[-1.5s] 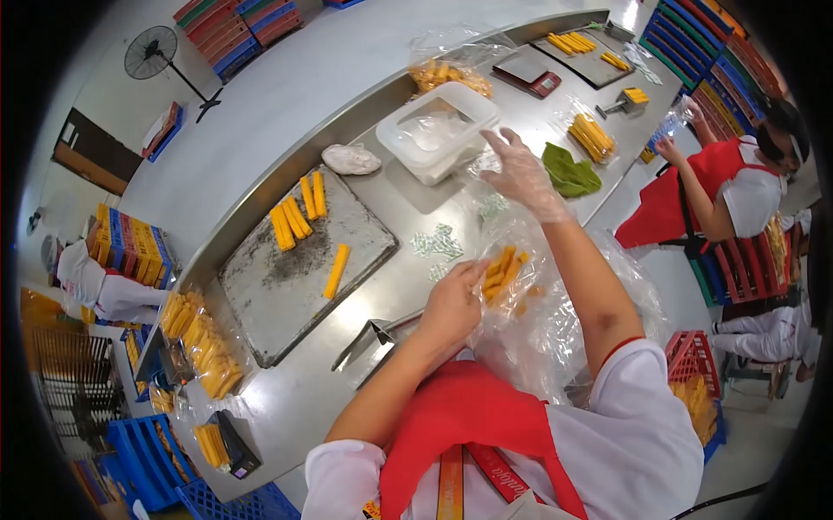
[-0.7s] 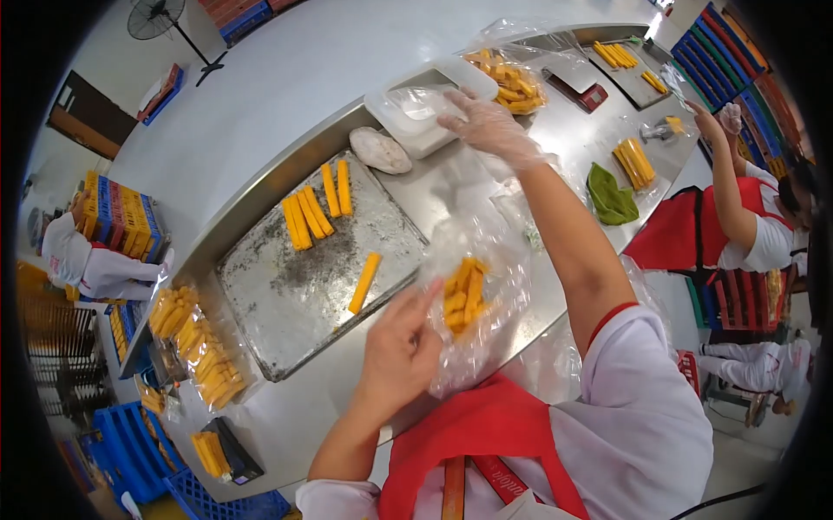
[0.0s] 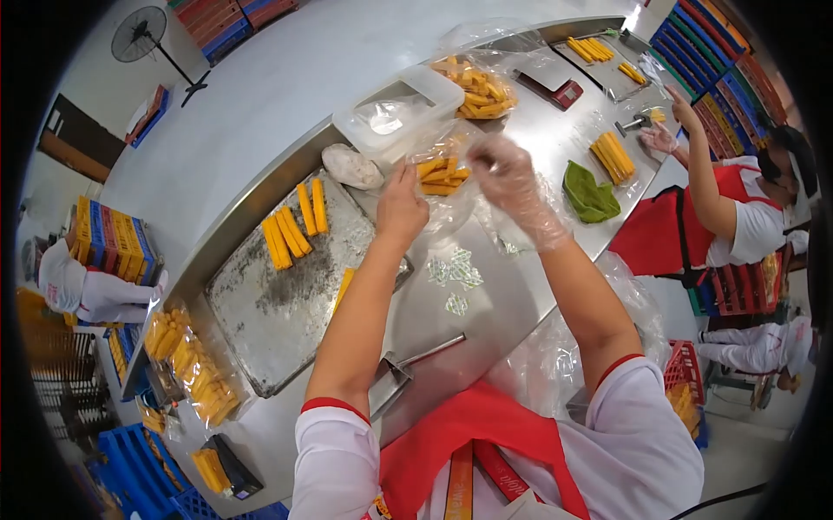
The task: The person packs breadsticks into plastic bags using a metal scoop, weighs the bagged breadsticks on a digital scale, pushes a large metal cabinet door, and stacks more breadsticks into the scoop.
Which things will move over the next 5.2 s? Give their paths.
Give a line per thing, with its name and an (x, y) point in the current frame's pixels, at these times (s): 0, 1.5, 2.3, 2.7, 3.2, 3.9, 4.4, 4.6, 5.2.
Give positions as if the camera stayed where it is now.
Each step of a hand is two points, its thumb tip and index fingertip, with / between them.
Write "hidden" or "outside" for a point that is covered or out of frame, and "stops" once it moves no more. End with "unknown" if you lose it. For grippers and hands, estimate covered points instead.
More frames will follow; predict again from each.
loose plastic bag of broken breadsticks: (441, 175) (422, 188) stops
single breadstick: hidden (444, 93) (202, 447) (194, 444) stops
left hand: (412, 198)/(411, 162) (394, 504)/(384, 504) outside outside outside (347, 516)/(356, 517) (337, 508)/(345, 508) (346, 512)/(355, 513) outside
right hand: (473, 161)/(468, 148) (449, 118)/(460, 101) (196, 473)/(190, 467) (171, 432)/(180, 421) (174, 439)/(180, 423) (183, 407)/(184, 394) (226, 366)/(233, 353) (201, 437)/(197, 425) (242, 460)/(238, 446)

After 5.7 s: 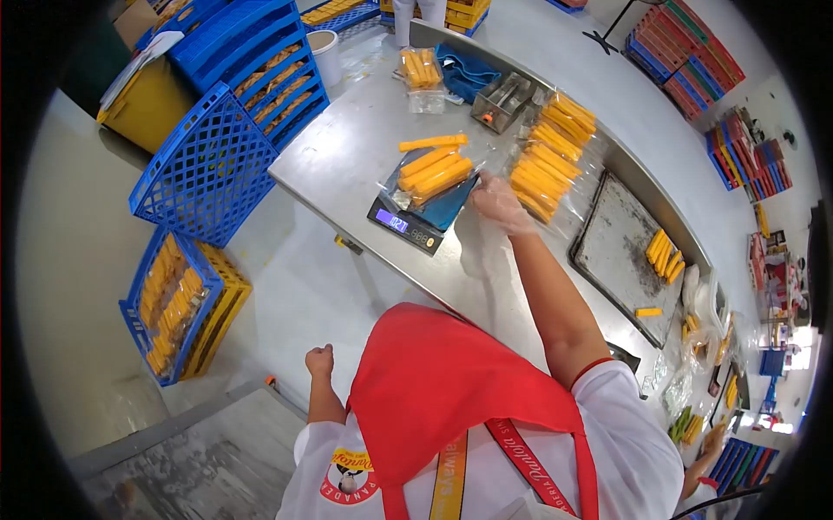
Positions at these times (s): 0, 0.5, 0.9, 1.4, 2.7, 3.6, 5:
clear pack of breadsticks: (436, 174) (432, 170) (432, 170) (432, 170) (435, 178) (474, 292) (574, 126)
single breadstick: (433, 142) (433, 142) (433, 142) (433, 142) (552, 137) (512, 277) hidden
left hand: (328, 343)/(328, 354) (329, 351)/(329, 361) (329, 343)/(332, 355) (329, 345)/(332, 357) (415, 189)/(416, 161) (453, 281)/(473, 275) (551, 143)/(579, 113)
right hand: (475, 192)/(473, 178) (477, 219)/(481, 220) (478, 238)/(475, 234) (478, 239)/(475, 235) (581, 146)/(574, 144) (550, 266)/(541, 264) (632, 380)/(631, 379)

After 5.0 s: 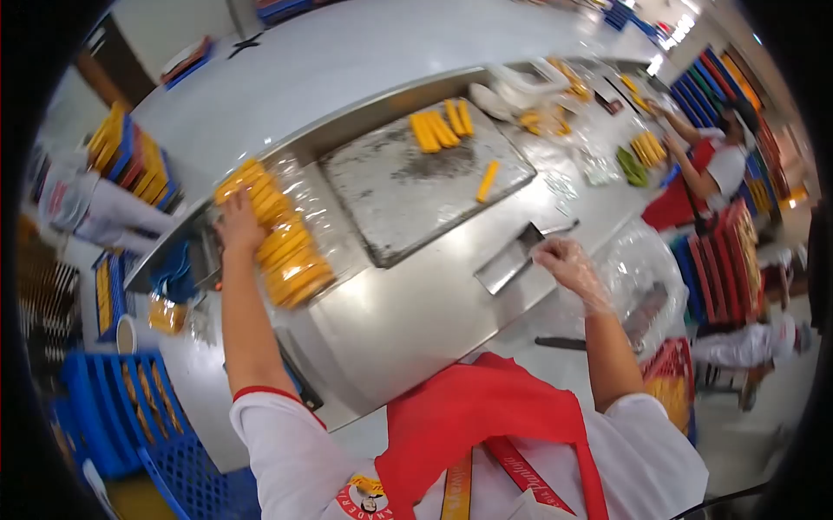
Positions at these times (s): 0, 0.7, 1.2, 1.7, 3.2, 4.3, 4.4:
metal scoop: (510, 261) (455, 283) (411, 292) (421, 292) (459, 269) (447, 273) (448, 275)
bunch of four breadsticks: (431, 130) (431, 130) (429, 129) (415, 134) (454, 273) stops
bunch of three breadsticks: (458, 118) (458, 118) (458, 118) (458, 118) (458, 118) (435, 137) (431, 158)
left hand: (259, 230)/(239, 184) (459, 294)/(405, 291) (422, 328)/(367, 303) (418, 330)/(391, 292) (458, 301)/(431, 252) (453, 301)/(423, 254) (453, 301)/(424, 256)
right hand: (541, 257)/(541, 252) (472, 301)/(456, 259) (432, 150)/(451, 140) (434, 148)/(441, 136) (465, 238)/(493, 256) (447, 151)/(458, 136) (450, 166)/(452, 145)

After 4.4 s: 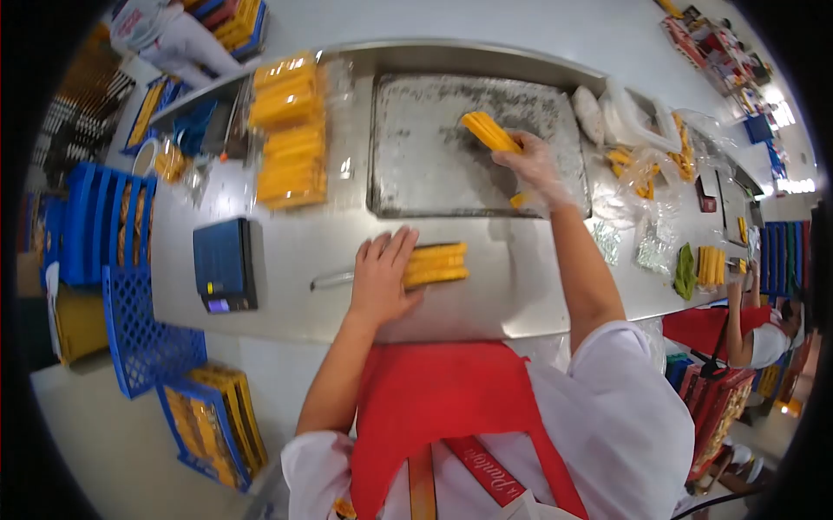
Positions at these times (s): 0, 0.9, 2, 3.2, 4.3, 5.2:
metal scoop: (423, 265) (450, 252) (470, 262) (476, 267) stops
bunch of four breadsticks: (435, 264) (482, 284) hidden hidden hidden hidden
bunch of three breadsticks: (491, 134) (467, 255) hidden hidden hidden hidden
baking tray full of breadsticks: hidden hidden hidden (437, 500) (461, 469) (502, 294)
left hand: (419, 291)/(413, 231) (455, 283)/(451, 222) (503, 348)/(532, 321) (385, 412)/(416, 414) (395, 398)/(432, 396) (348, 368)/(369, 339)
right hand: (503, 154)/(520, 133) (555, 194)/(550, 176) (549, 396)/(554, 377) (426, 487)/(429, 484) (405, 458)/(404, 459) (538, 366)/(546, 347)

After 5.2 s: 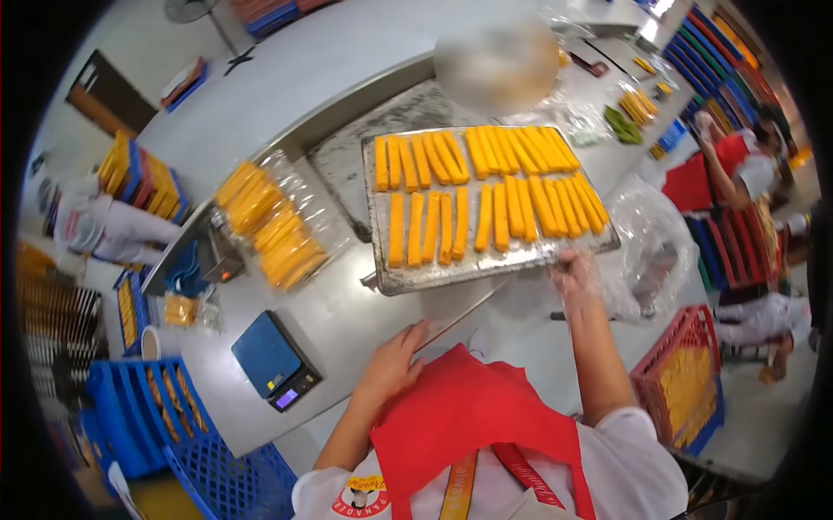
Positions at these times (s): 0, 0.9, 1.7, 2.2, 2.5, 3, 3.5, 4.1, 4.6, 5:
baking tray full of breadsticks: (484, 201) (410, 152) stops
left hand: (424, 361)/(424, 321) (459, 359)/(465, 319) (515, 499)/(540, 510) (516, 502)/(537, 513) outside outside unknown
right hand: (563, 254)/(558, 240) (545, 226)/(535, 220) outside outside outside outside outside unknown

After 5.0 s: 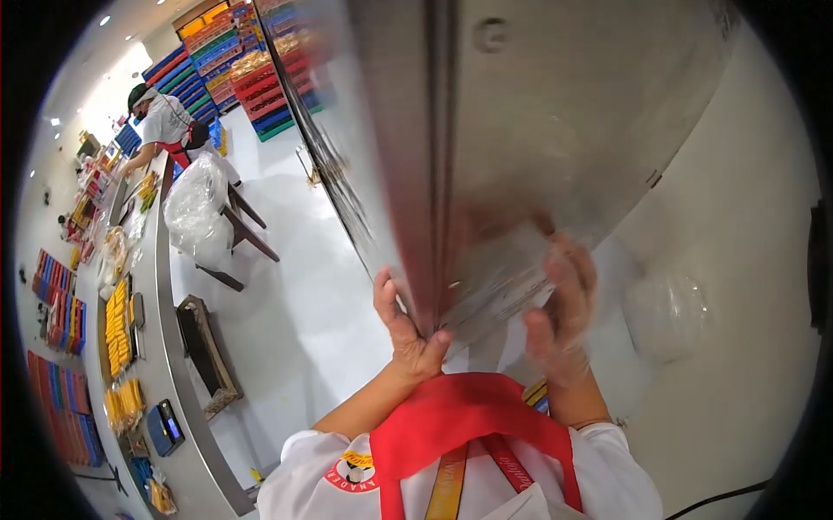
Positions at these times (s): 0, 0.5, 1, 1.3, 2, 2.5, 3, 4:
large steel rack cabinet with door: (482, 156) (464, 142) (443, 107) (425, 110) (469, 108) (449, 91) (448, 100) (422, 94)
left hand: (448, 337)/(384, 283) (451, 336)/(384, 292) (427, 300)/(388, 274) (409, 264)/(369, 230) (428, 207)/(401, 195) (385, 195)/(393, 185) (373, 209)/(373, 186) (328, 338)/(312, 342)
right hand: (525, 319)/(547, 255) (605, 213)/(626, 182) (596, 197)/(622, 165) (583, 167)/(608, 138) (642, 134)/(648, 124) (623, 112)/(608, 110) (633, 110)/(617, 108) (612, 159)/(609, 157)

